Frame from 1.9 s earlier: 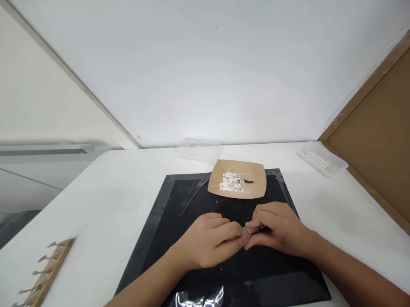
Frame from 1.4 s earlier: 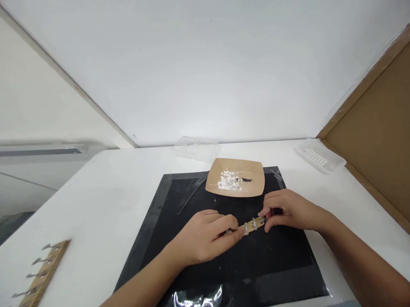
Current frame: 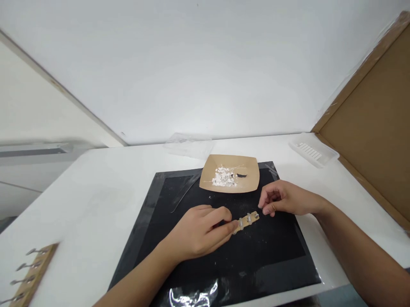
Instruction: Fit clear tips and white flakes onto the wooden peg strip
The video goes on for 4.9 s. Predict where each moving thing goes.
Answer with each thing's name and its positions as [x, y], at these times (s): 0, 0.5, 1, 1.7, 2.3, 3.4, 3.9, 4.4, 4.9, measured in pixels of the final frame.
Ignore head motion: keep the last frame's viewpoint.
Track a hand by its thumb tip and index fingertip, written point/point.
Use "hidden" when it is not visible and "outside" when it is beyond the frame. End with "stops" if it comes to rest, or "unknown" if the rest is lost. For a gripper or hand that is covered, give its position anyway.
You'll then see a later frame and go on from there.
left hand: [232, 226]/[236, 224] [232, 225]/[235, 223] [231, 224]/[235, 222] [231, 222]/[237, 217] [227, 219]/[236, 214] stops
right hand: [262, 214]/[262, 210] [259, 214]/[262, 212] [259, 215]/[262, 212] [258, 218]/[262, 212] [259, 219]/[261, 213] [258, 221]/[259, 217] [256, 221]/[260, 218] [256, 222]/[260, 218] [259, 219]/[256, 211]

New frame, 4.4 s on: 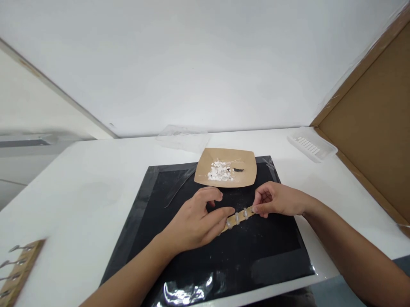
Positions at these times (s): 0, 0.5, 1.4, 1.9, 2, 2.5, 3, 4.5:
left hand: [222, 211]/[231, 210] [221, 211]/[231, 210] [226, 215]/[233, 213] [226, 216]/[232, 214] [227, 215]/[233, 214] [226, 215]/[233, 214] [227, 216]/[234, 215] [231, 219]/[235, 215]
right hand: [252, 217]/[257, 212] [255, 214]/[253, 205] [256, 216]/[250, 213] [257, 217]/[249, 214] [255, 219]/[250, 213] [252, 225]/[249, 212] [252, 229]/[257, 212] [254, 215]/[249, 210]

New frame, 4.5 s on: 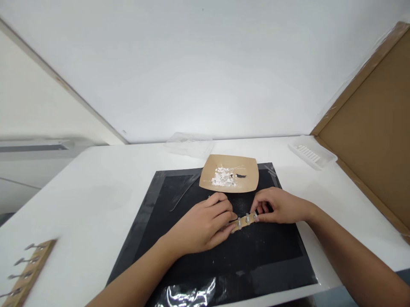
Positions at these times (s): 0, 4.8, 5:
left hand: [234, 224]/[238, 220] [211, 206]/[215, 217] [212, 208]/[215, 220]

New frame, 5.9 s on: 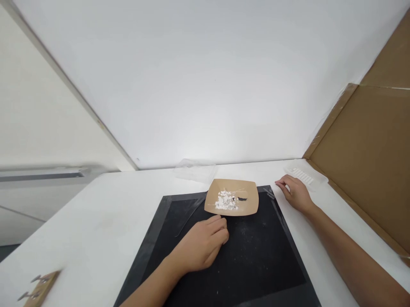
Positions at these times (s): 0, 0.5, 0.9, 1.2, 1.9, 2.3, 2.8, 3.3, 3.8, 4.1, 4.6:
right hand: [278, 183]/[278, 187] [284, 182]/[282, 169] [287, 188]/[279, 175] [283, 189]/[275, 182] [279, 190]/[272, 184] [268, 200]/[268, 188] [271, 200]/[271, 192] [273, 199]/[273, 195] [278, 192]/[281, 196] [288, 179]/[287, 180] [274, 199]/[274, 189]

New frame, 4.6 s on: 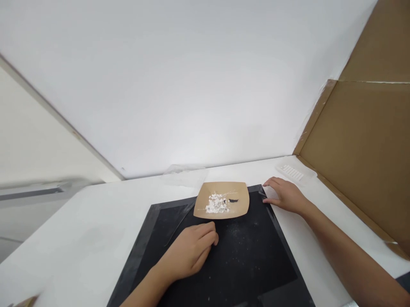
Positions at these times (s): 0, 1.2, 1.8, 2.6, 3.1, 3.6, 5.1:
clear plastic sprue of nail tips: [263, 193] [267, 187] hidden hidden hidden hidden [253, 180]
left hand: [208, 239]/[215, 247] [208, 240]/[215, 248] [208, 240]/[214, 248] [209, 240]/[215, 248] [209, 240]/[215, 248] [209, 240]/[215, 248] [209, 235]/[218, 233]
right hand: [265, 198]/[264, 188] [269, 185]/[272, 190] [282, 175]/[281, 177] [277, 180]/[277, 183] [277, 183]/[268, 180] [275, 182]/[266, 180] [270, 180]/[271, 176]

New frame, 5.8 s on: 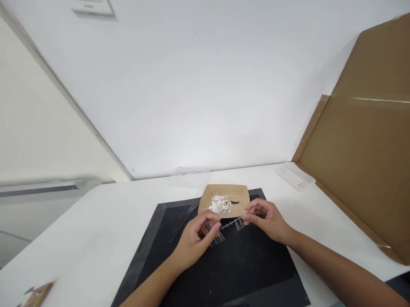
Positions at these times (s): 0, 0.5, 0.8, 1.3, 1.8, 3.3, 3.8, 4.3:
clear plastic sprue of nail tips: [229, 224] [226, 242] [225, 243] [225, 242] [225, 242] [224, 224] [218, 218] [220, 222]
left hand: [219, 223]/[219, 221] [227, 249]/[229, 239] [228, 245]/[228, 243] [229, 242]/[229, 242] [228, 243]/[228, 243] [221, 226]/[226, 225] [215, 217]/[218, 217] [220, 222]/[222, 224]
right hand: [244, 217]/[246, 211] [239, 232]/[236, 223] [242, 236]/[237, 229] [241, 233]/[236, 234] [240, 235]/[239, 231] [244, 219]/[246, 224] [242, 237]/[242, 237] [239, 257]/[239, 256]

